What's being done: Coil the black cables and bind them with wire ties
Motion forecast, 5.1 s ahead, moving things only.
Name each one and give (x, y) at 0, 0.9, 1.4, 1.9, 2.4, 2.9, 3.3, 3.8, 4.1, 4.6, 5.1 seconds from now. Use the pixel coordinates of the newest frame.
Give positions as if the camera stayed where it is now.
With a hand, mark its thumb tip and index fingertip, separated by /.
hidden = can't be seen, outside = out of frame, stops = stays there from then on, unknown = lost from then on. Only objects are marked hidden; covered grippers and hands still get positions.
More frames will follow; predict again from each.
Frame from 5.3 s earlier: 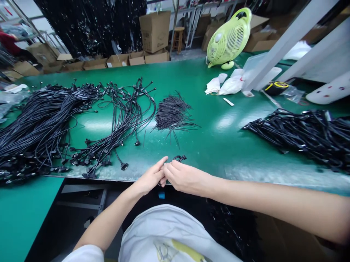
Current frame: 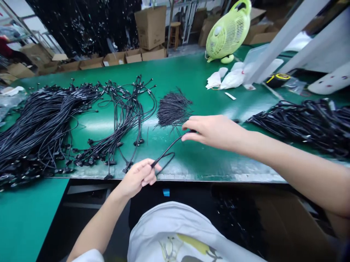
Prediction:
black cable: (167, 151) (139, 141) (167, 148) (164, 147) (168, 152) (179, 169) (182, 164) (182, 158) (174, 162) (180, 176) (182, 171)
left hand: (151, 165)/(160, 170) (113, 157)/(122, 152) (160, 153)/(166, 157) (155, 147)/(164, 155) (158, 154)/(166, 164) (181, 177)/(178, 183) (184, 168)/(186, 179) (183, 163)/(184, 170) (176, 163)/(174, 171) (181, 179)/(182, 186) (183, 173)/(180, 180)
right hand: (183, 135)/(187, 132) (192, 149)/(189, 147) (170, 150)/(171, 143) (175, 138)/(175, 146) (171, 144)/(167, 147) (177, 150)/(174, 155) (184, 131)/(171, 144) (192, 129)/(175, 138) (180, 163)/(176, 163) (185, 177)/(188, 177) (188, 171)/(191, 176)

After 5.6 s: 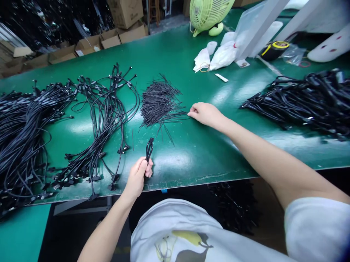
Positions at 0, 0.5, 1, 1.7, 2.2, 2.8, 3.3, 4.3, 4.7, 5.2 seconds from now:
black cable: (149, 153) (154, 155) (168, 154) (159, 152) (166, 152) (158, 182) (163, 167) (164, 157) (170, 163) hidden
black wire tie: (183, 114) (170, 146) hidden hidden (166, 156) (158, 175) hidden hidden hidden hidden
left hand: (147, 157)/(151, 163) (153, 160)/(158, 153) (156, 168)/(159, 152) (162, 170)/(164, 150) (159, 174)/(172, 177) (161, 178)/(171, 177) (161, 175)/(166, 164) (159, 161)/(158, 150) (167, 170)/(162, 157) (166, 172)/(170, 163)
right hand: (189, 111)/(193, 114) (176, 145)/(175, 146) (160, 174)/(156, 170) (161, 161)/(162, 162) (167, 155)/(170, 163) (160, 171)/(167, 182) (166, 176)/(165, 184) (170, 163)/(174, 159) (177, 168)/(180, 160) unknown

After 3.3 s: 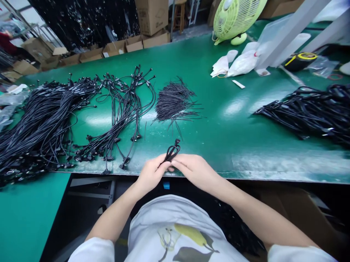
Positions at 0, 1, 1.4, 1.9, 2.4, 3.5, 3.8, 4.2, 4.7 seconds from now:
black cable: hidden hidden hidden hidden hidden (98, 42) (84, 45) (130, 51) (181, 141)
left hand: (169, 161)/(175, 153) (168, 150)/(168, 142) (174, 161)/(171, 150) (173, 161)/(178, 154) (99, 145)/(98, 138) (101, 133)/(96, 121) (90, 132)/(68, 112) (21, 127)/(32, 132) (166, 152)/(177, 160)
right hand: (173, 161)/(172, 170) (178, 155)/(182, 152) (184, 160)/(188, 155) unknown

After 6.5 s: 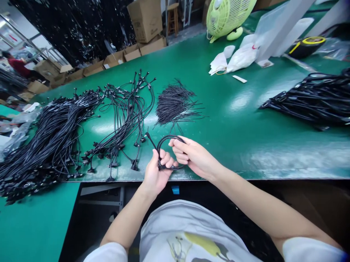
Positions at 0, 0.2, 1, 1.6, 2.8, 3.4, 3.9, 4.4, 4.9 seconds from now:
black cable: (166, 148) (167, 149) (182, 162) (185, 175) (157, 147) (183, 172) (180, 158) (175, 161) (186, 160)
left hand: (155, 146)/(161, 159) (159, 152)/(169, 165) (187, 170)/(188, 165) (185, 167)/(192, 171) (161, 146)/(162, 148) (184, 162)/(189, 169) (180, 161)/(185, 170) (177, 164)/(177, 171) (178, 161)/(177, 169)
right hand: (173, 139)/(172, 145) (178, 130)/(176, 143) (171, 143)/(174, 140) (173, 138)/(176, 145) (169, 157)/(169, 161) (184, 132)/(181, 143) (183, 145)/(177, 145) (182, 164)/(178, 161) (188, 149)/(188, 149)

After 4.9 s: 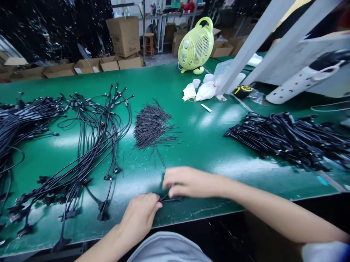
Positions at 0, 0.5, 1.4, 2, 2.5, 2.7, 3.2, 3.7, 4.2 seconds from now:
black cable: (167, 198) (139, 178) (163, 193) (146, 188) (162, 208) (150, 221) (152, 219) (159, 205) (172, 194)
black wire tie: hidden (185, 142) (166, 167) (147, 191) (148, 200) (149, 205) (151, 216) hidden hidden
left hand: (158, 201)/(157, 209) (140, 183)/(146, 186) (159, 209)/(165, 206) (143, 194)/(150, 177) (153, 210)/(168, 206) (148, 216)/(166, 210) (153, 219)/(162, 203) (162, 201)/(161, 210) (169, 200)/(172, 184)
right hand: (169, 184)/(168, 182) (187, 147)/(188, 148) (158, 220)/(152, 209) (149, 191)/(151, 198) (160, 204)/(164, 212) (155, 212)/(160, 221) (150, 214)/(159, 226) (160, 208)/(157, 196) (173, 199)/(174, 192)

